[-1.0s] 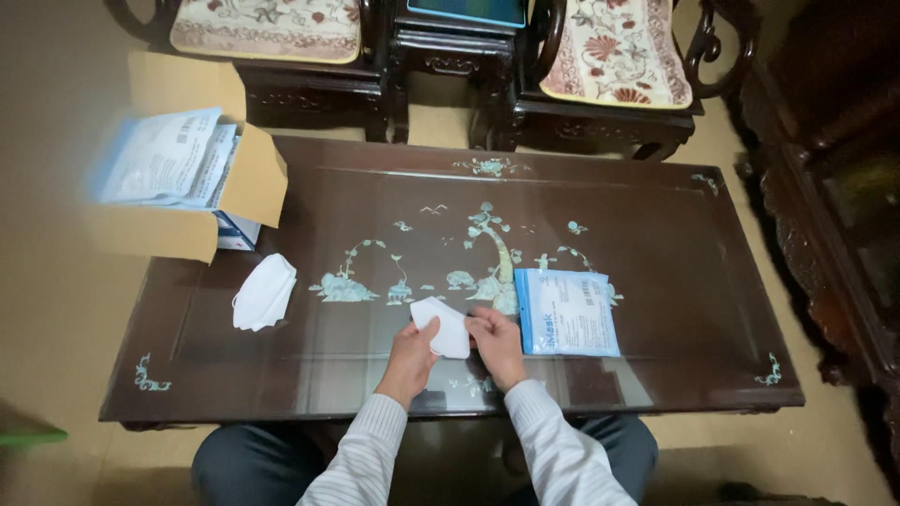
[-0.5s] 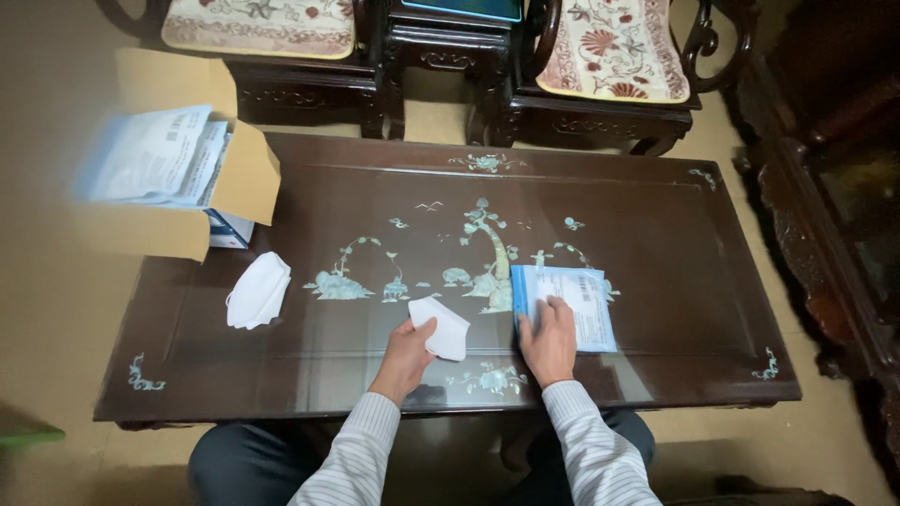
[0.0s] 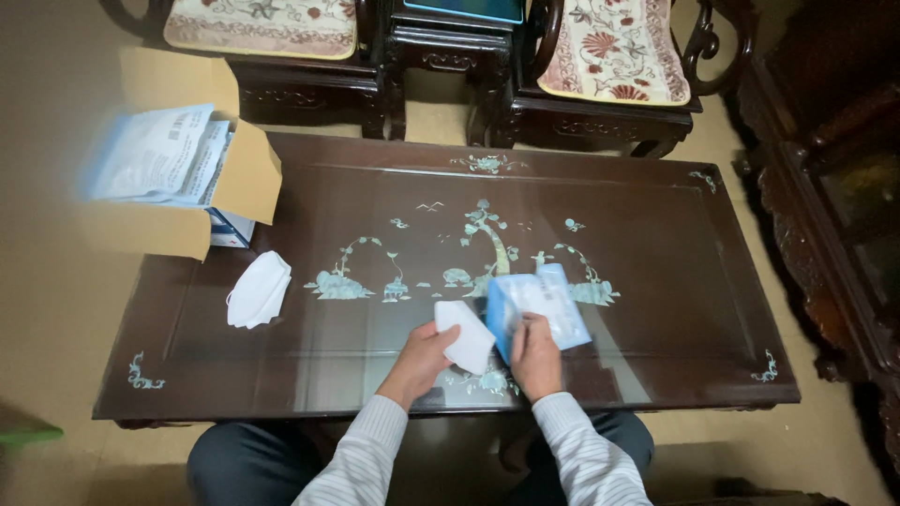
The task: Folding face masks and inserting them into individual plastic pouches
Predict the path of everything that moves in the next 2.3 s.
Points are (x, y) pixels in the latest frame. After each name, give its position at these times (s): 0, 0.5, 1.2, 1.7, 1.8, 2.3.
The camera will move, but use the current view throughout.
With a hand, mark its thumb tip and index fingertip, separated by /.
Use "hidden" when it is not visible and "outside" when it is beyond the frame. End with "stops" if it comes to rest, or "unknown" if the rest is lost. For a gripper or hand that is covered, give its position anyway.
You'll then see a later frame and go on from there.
blue and clear plastic pouch: (539, 313) (493, 322) (477, 325) stops
left hand: (467, 324)/(463, 323) (453, 329)/(454, 331) (479, 312)/(475, 319) (460, 330)/(448, 340) stops
right hand: (520, 324)/(521, 326) (467, 339)/(469, 345) (473, 328)/(488, 299) (473, 330)/(482, 300) stops

